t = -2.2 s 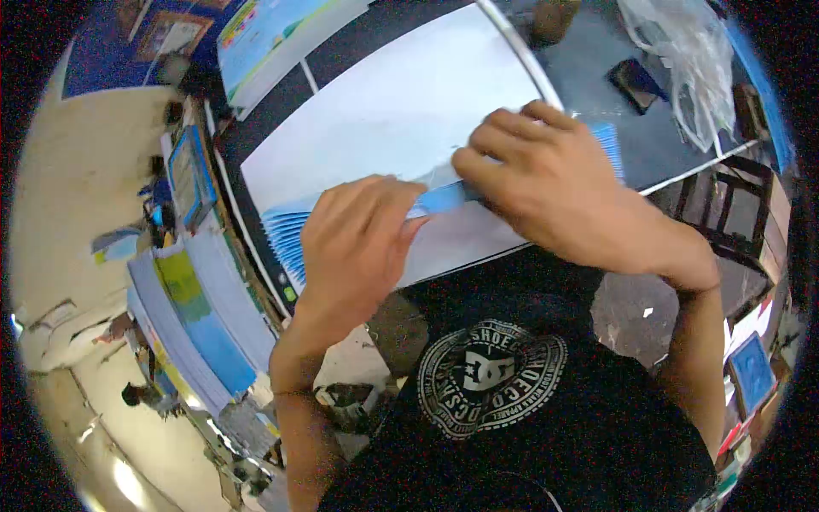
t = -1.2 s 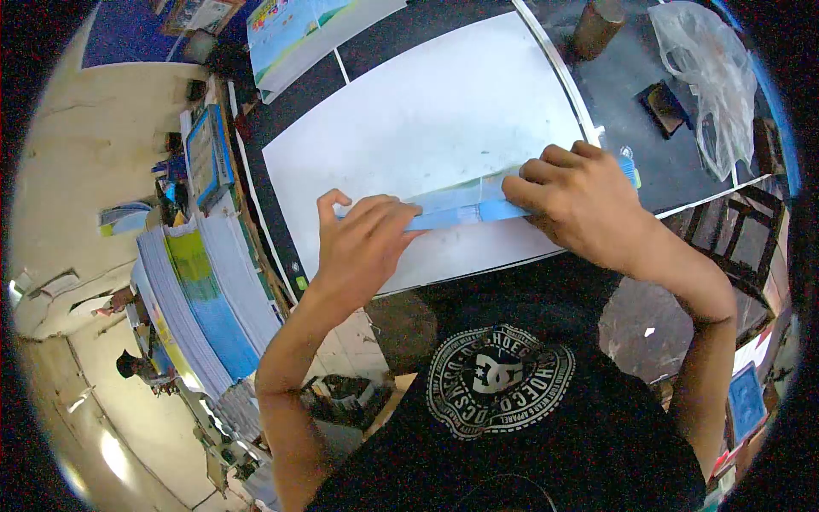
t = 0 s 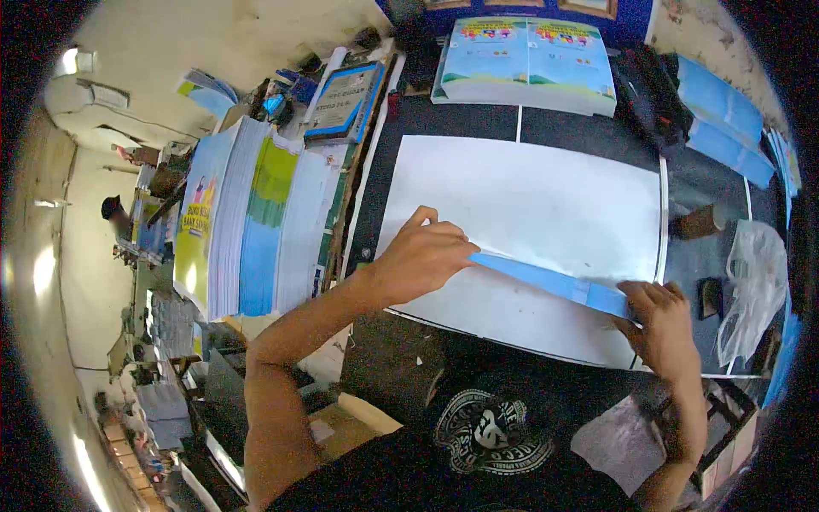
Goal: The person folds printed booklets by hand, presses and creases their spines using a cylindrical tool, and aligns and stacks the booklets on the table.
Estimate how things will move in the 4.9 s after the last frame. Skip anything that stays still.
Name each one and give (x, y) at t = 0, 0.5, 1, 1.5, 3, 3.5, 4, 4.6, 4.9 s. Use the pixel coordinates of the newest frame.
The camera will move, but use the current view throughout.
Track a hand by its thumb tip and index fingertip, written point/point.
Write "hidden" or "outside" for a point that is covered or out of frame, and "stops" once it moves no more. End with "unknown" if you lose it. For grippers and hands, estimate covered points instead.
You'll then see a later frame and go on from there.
bundle of folded blue booklets: (550, 280) (564, 286) (579, 285) (586, 285) hidden (734, 145) (723, 138) hidden hidden
left hand: (467, 269)/(473, 255) (468, 269)/(475, 256) (482, 266)/(481, 248) (527, 275)/(509, 248) (580, 171)/(568, 144) (578, 167)/(570, 144) (575, 161)/(569, 144) (571, 158)/(565, 144) (552, 129)/(545, 121)
right hand: (620, 314)/(629, 295) (657, 335)/(663, 317) (659, 330)/(665, 319) (638, 318)/(650, 304) unknown

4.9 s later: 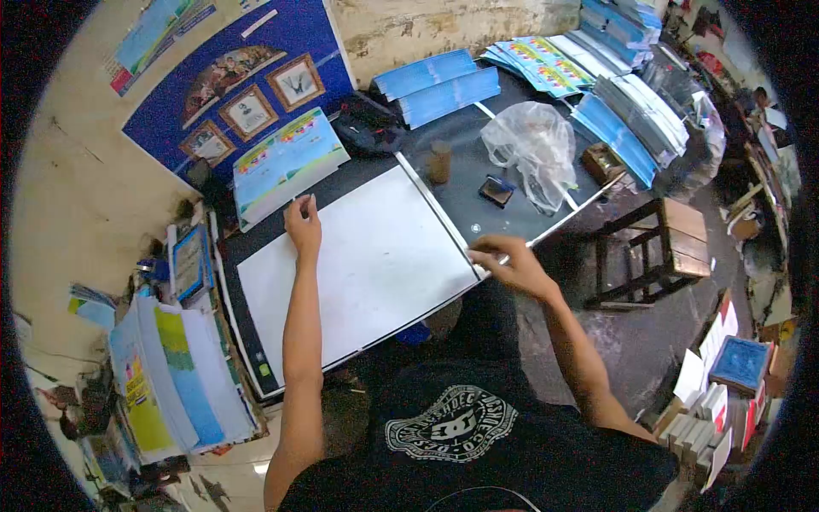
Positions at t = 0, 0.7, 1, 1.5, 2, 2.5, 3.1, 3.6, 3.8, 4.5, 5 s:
batch of printed booklet sheets: hidden (291, 149) (289, 150) (289, 150) (292, 150) (337, 163) (352, 224) (405, 237) (396, 236) (399, 255) (404, 263)
left hand: (311, 198)/(306, 196) (284, 186)/(278, 181) (283, 186)/(278, 181) (283, 184)/(279, 182) (266, 170)/(268, 166) (258, 212)/(262, 221) (342, 246)/(333, 254) (325, 269)/(332, 255) (293, 274)/(282, 257) (330, 296)/(314, 290) (341, 313)/(328, 316)
right hand: (472, 257)/(473, 252) (368, 196)/(381, 198) (368, 191)/(379, 194) (370, 191)/(381, 195) (371, 187)/(382, 190) (372, 185)/(371, 174) (400, 211)/(398, 206) (445, 251)/(430, 217) (446, 249)/(430, 228) (446, 233)/(440, 226) (465, 264)/(468, 260)

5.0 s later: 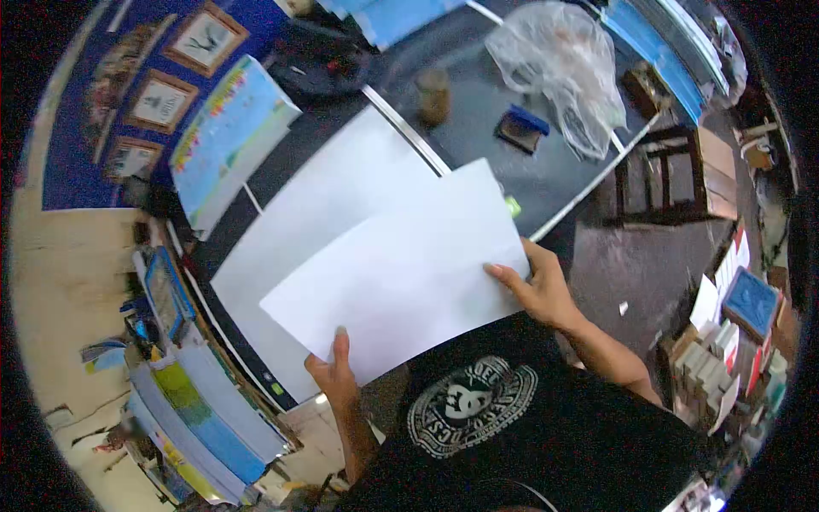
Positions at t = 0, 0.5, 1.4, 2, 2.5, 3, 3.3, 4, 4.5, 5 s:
batch of printed booklet sheets: (403, 275) (431, 296) (415, 293) (418, 285) (422, 281) (425, 281) (421, 284) (409, 268) (382, 266) (381, 270)
left hand: (337, 332)/(323, 332) (367, 336)/(361, 337) (377, 358)/(347, 339) (365, 351)/(351, 338) (359, 353)/(350, 339) (360, 347)/(349, 336) (356, 341)/(348, 332) (356, 325)/(340, 325) (353, 319)/(345, 326) (278, 297)/(258, 298)
right hand: (492, 269)/(494, 252) (537, 281)/(514, 265) (510, 254)/(482, 238) (504, 254)/(482, 235) (501, 259)/(476, 223) (502, 247)/(475, 209) (496, 249)/(469, 201) (424, 346)/(423, 259) (339, 282)/(333, 224) (338, 279)/(329, 225)

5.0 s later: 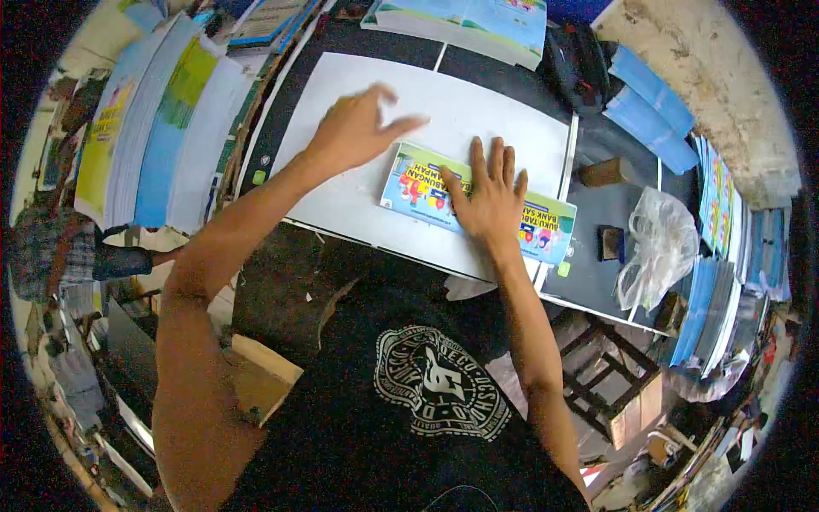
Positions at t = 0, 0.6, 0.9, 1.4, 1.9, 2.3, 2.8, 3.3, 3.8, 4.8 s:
batch of printed booklet sheets: (476, 205) (474, 209) (472, 209) (481, 205) (505, 216) (522, 226) (509, 215) (500, 215) stops
brown cylindrical creasing tool: (604, 172) (604, 172) (604, 172) (604, 172) (604, 172) (604, 172) (604, 172) (615, 217) (543, 294) (535, 283)
left hand: (421, 128)/(387, 107) (459, 164)/(445, 127) (451, 164)/(443, 126) (456, 169)/(459, 144) (497, 197)/(505, 176) (511, 210)/(509, 189) (512, 199)/(510, 177) (510, 196)/(507, 177) (500, 195)/(498, 177) (502, 196)/(508, 175)
right hand: (448, 173)/(483, 141) (456, 181)/(471, 144) (459, 177)/(471, 147) (499, 199)/(524, 169) (513, 201)/(537, 177) (490, 241)/(528, 178) (577, 221)/(626, 196) (644, 228)/(622, 205) (570, 296)/(569, 285) (556, 290)/(554, 280)

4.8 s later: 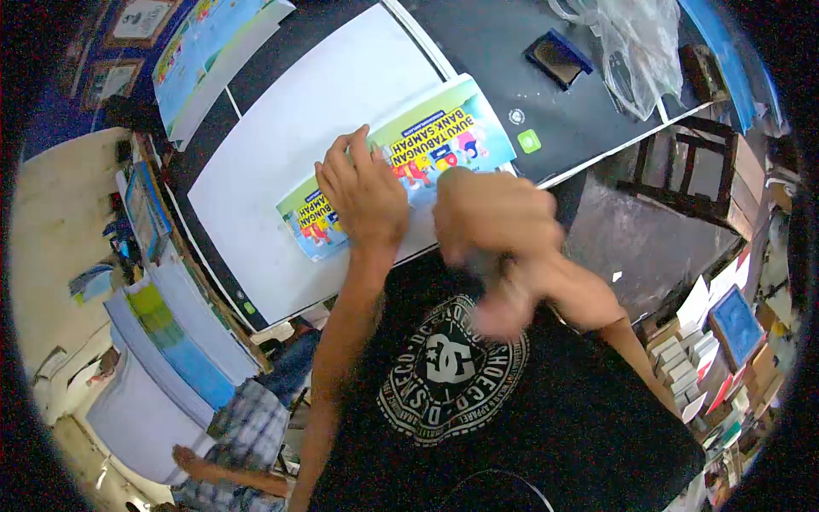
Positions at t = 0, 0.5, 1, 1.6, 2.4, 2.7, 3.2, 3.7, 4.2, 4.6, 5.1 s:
batch of printed booklet sheets: (397, 169) (380, 176) (378, 179) (358, 192) (357, 191) (357, 193) (358, 194) (364, 187) (366, 181) stops
brown cylindrical creasing tool: (471, 230) (457, 190) (418, 240) (390, 248) (363, 260) (340, 274) (321, 285) (406, 248) (407, 225) (459, 257) (453, 208)
left hand: (379, 152)/(362, 128) (353, 188)/(332, 161) (357, 180)/(330, 154) (345, 189)/(324, 149) (346, 190)/(329, 147) (344, 190)/(327, 146) (344, 187)/(326, 145) (350, 190)/(331, 141) (345, 186)/(322, 145) (350, 196)/(321, 168) (351, 196)/(319, 164)
right hand: (449, 279)/(465, 238) (421, 196)/(437, 202) (354, 261)/(373, 248) (333, 286)/(354, 276) (312, 299)/(327, 282) (311, 350)/(311, 324) (282, 345)/(286, 330) (353, 296)/(351, 275) (362, 260)/(365, 245) (375, 302)/(387, 290) (411, 248)/(409, 234)

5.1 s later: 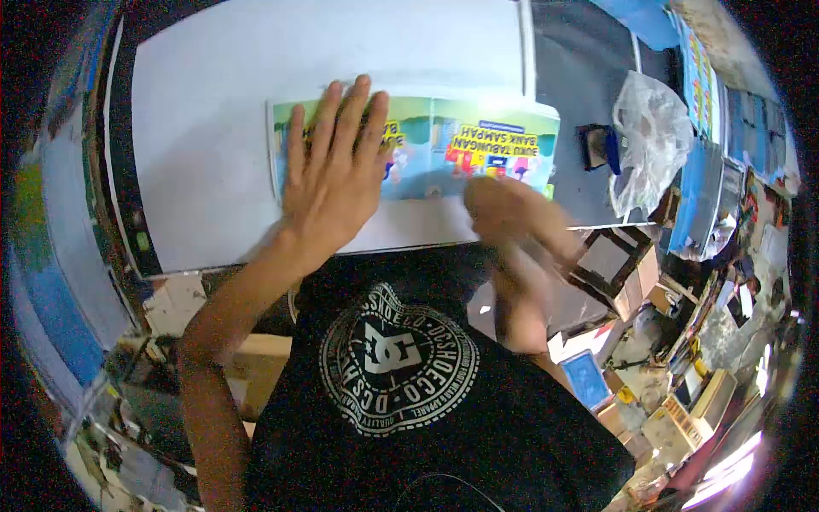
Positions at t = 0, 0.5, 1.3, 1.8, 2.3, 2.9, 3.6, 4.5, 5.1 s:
batch of printed booklet sheets: (422, 148) (422, 144) (405, 181) (375, 209) (351, 193) (341, 174) (380, 178) (425, 162) (410, 149)
brown cylindrical creasing tool: (499, 224) (547, 221) (564, 212) (560, 236) hidden hidden (518, 148) (543, 167) (561, 187)
left hand: (382, 154)/(380, 98) (379, 158)/(371, 105) (323, 139)/(257, 115) (335, 218)/(239, 162) (332, 210)/(235, 175) (337, 220)/(265, 171) (343, 210)/(298, 170) (401, 132)/(355, 72) (445, 166)/(410, 98)
right hand: (500, 257)/(487, 239) (535, 229)/(532, 212) (619, 201)/(582, 196) (611, 221)/(566, 188) (392, 77)/(382, 114) (415, 52)/(408, 89) (511, 87)/(491, 104) (564, 134)/(548, 122) (610, 175)/(575, 155)

